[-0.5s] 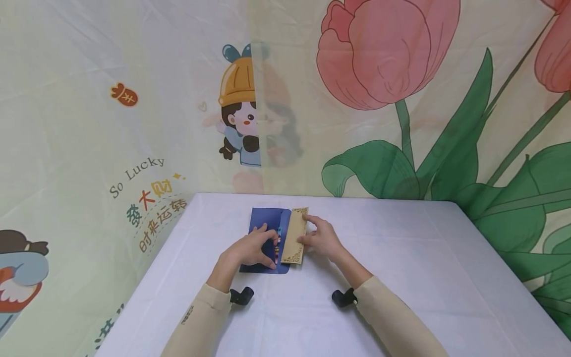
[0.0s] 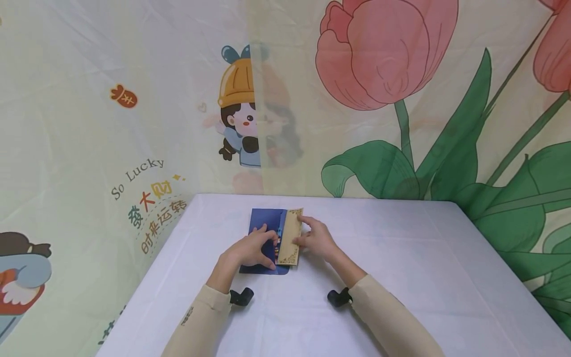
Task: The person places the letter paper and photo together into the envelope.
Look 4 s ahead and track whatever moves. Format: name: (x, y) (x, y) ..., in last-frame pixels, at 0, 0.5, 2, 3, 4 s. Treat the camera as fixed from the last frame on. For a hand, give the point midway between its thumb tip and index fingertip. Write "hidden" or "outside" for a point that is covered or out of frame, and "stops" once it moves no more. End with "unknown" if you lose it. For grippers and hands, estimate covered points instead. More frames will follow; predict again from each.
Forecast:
right hand: (293, 229) (289, 231) (283, 238) (279, 239) (278, 241)

